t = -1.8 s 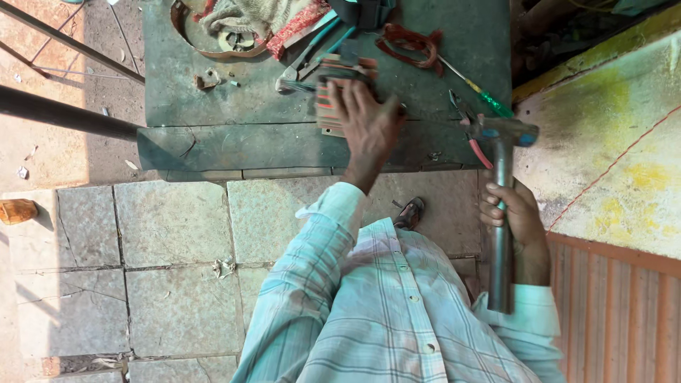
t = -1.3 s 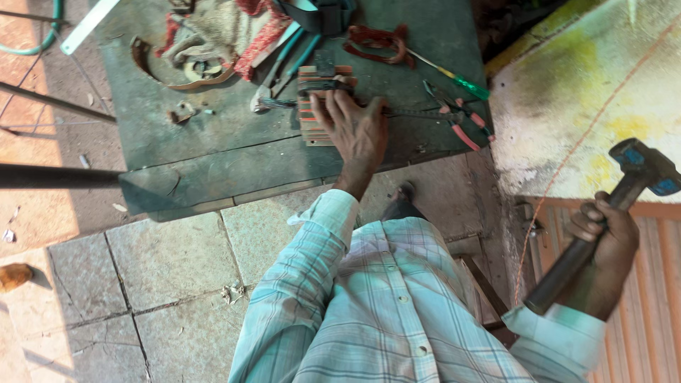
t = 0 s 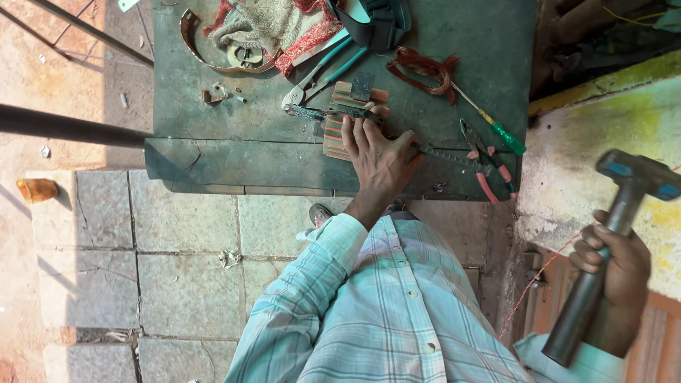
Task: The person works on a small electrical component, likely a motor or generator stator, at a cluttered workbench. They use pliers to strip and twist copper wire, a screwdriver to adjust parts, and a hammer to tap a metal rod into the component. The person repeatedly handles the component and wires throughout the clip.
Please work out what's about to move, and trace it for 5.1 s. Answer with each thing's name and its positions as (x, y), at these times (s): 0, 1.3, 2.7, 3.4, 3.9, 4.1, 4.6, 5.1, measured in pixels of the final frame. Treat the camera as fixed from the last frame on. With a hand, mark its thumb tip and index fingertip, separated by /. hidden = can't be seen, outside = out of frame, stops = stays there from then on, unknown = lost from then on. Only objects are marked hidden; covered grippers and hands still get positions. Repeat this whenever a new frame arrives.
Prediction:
steel-handled hammer: (612, 239) (565, 262) (499, 39) (506, 62) stops
red finned motor stator housing: (354, 119) (350, 119) (344, 115) (347, 115) (370, 118) (367, 119) (357, 143) (359, 146)
ribbed metal rod: (452, 157) (449, 151) (431, 163) (428, 164) (528, 179) (527, 120) (507, 105) (507, 101)
left hand: (420, 156)/(411, 137) (408, 148)/(401, 136) (398, 154)/(394, 136) (363, 172)/(377, 152) (372, 112)/(362, 102) (381, 123)/(359, 115) (294, 118)/(300, 144) (255, 125)/(282, 165)
right hand: (608, 233)/(601, 221) (561, 249)/(550, 239) (497, 65)/(512, 28) (453, 184)/(447, 167) (576, 225)/(571, 205) (565, 187)/(572, 165) (539, 157)/(547, 138) (532, 157)/(540, 142)

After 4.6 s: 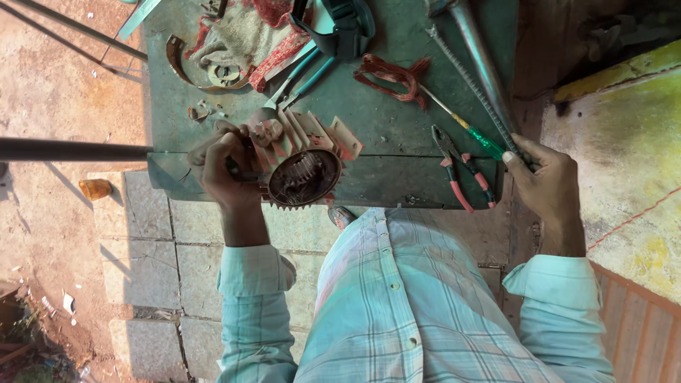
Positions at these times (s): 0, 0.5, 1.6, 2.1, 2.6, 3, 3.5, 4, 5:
red finned motor stator housing: (298, 157) (297, 162) (323, 183) (327, 191) (306, 174) (313, 160) (308, 153) (305, 156) (323, 152)
dark strand of winding wire: hidden hidden hidden hidden hidden hidden (297, 191) (342, 178) (391, 134)
left hand: (228, 141)/(241, 164) (188, 153)/(220, 186) (259, 143)/(275, 180) (262, 130)/(277, 164) (253, 141)/(259, 124) (277, 144)/(264, 110) (285, 121)/(270, 100) (303, 137)/(281, 118) (364, 131)/(324, 101)
right hand: (507, 155)/(517, 133) (505, 154)/(512, 137) (422, 184)/(422, 145) (365, 195)/(372, 174) (289, 144)/(303, 141) (286, 131)/(304, 128) (338, 165)/(316, 156) (364, 172)/(360, 170) (356, 177)/(360, 162)

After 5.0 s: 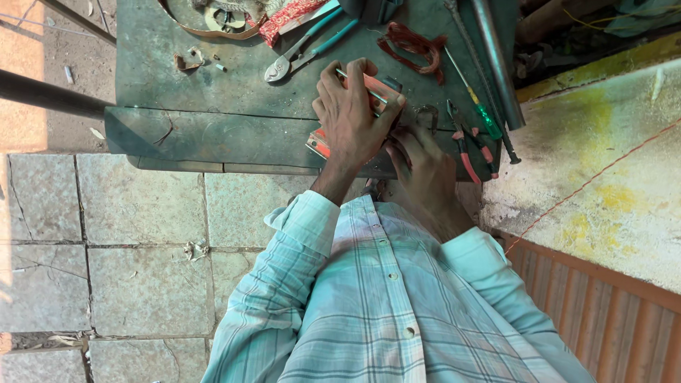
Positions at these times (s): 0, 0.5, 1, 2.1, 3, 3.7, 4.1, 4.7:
red finned motor stator housing: (356, 119) (362, 109) (365, 106) (382, 95) (386, 94) (381, 92) (387, 92) (392, 100)
dark strand of winding wire: (424, 115) (424, 115) (424, 115) (456, 98) (460, 101) (445, 115) (451, 120) (476, 112)
left hand: (403, 102)/(367, 65) (405, 93)/(372, 62) (407, 86)/(371, 63) (428, 91)/(407, 62) (428, 89)/(403, 56) (423, 73)/(398, 46) (425, 82)/(403, 53) (440, 81)/(415, 49)
right hand: (389, 148)/(394, 133) (389, 133)/(386, 125) (398, 120)/(397, 116) (478, 87)/(462, 96) (480, 89)/(461, 98) (469, 112)/(450, 121) (467, 115)/(452, 121) (405, 127)/(409, 118)

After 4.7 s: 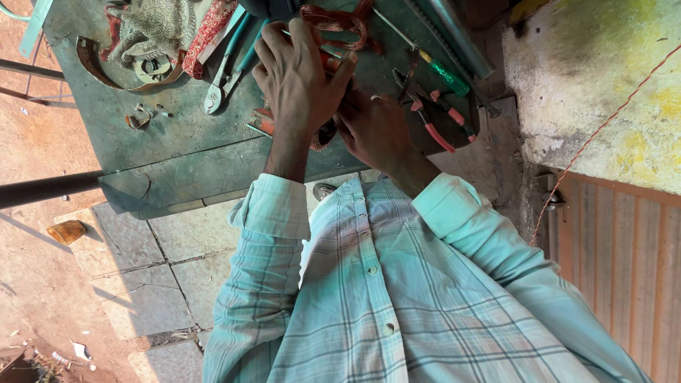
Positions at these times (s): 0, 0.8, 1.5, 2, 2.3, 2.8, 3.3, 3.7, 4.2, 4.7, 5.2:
red finned motor stator housing: (306, 98) (303, 92) (305, 95) (299, 98) (297, 98) (300, 91) (302, 93) (306, 92) (313, 97) (322, 94) (319, 96)
left hand: (354, 56)/(308, 35) (344, 54)/(299, 37) (341, 61)/(301, 41) (339, 64)/(302, 45) (339, 61)/(301, 38) (342, 59)/(305, 34) (346, 62)/(308, 39) (343, 59)/(306, 41) (352, 65)/(313, 48) (355, 65)/(317, 49) (355, 69)/(319, 54)
right hand: (335, 119)/(335, 109) (347, 97)/(348, 86) (339, 97)/(345, 96) (330, 113)/(332, 93) (332, 118)/(329, 104) (340, 110)/(335, 95) (335, 119)/(332, 101) (335, 117)/(329, 98) (344, 107)/(340, 92) (349, 104)/(348, 97) (340, 111)/(338, 106)

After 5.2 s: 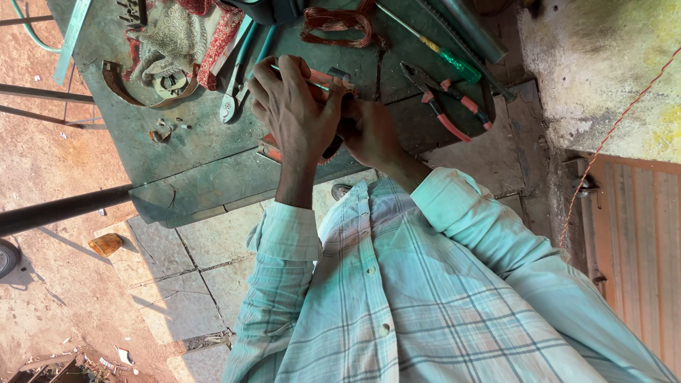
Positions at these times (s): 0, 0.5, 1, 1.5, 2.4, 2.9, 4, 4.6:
red finned motor stator housing: (306, 112) (307, 114) (299, 115) (290, 111) (288, 112) (287, 114) (295, 115) (299, 108)
left hand: (340, 84)/(302, 73) (346, 86)/(306, 72) (334, 83)/(295, 72) (315, 78)/(279, 74) (326, 79)/(287, 69) stops
right hand: (330, 124)/(329, 119) (335, 149)/(334, 128) (320, 157)/(331, 134) (331, 133)/(333, 113) (322, 121)/(325, 114) (321, 119)/(323, 117) (323, 128)/(321, 107) (326, 111)/(326, 106)

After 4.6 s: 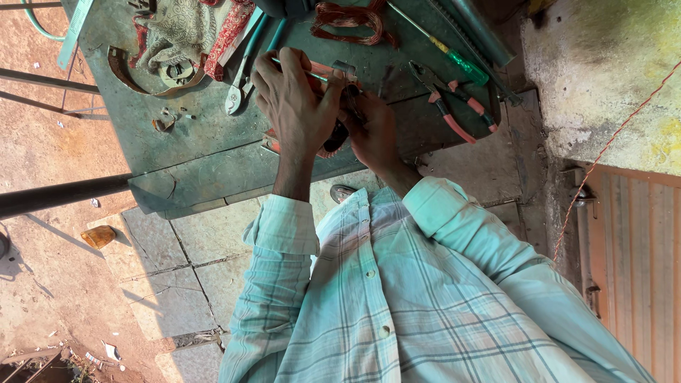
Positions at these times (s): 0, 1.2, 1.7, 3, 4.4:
left hand: (340, 77)/(304, 71) (345, 78)/(308, 67) (346, 78)/(310, 69) (352, 78)/(317, 66) (355, 79)/(321, 65)
right hand: (339, 110)/(340, 106) (337, 127)/(342, 110) (335, 125)/(341, 102) (344, 121)/(349, 120) (342, 130)/(348, 115)

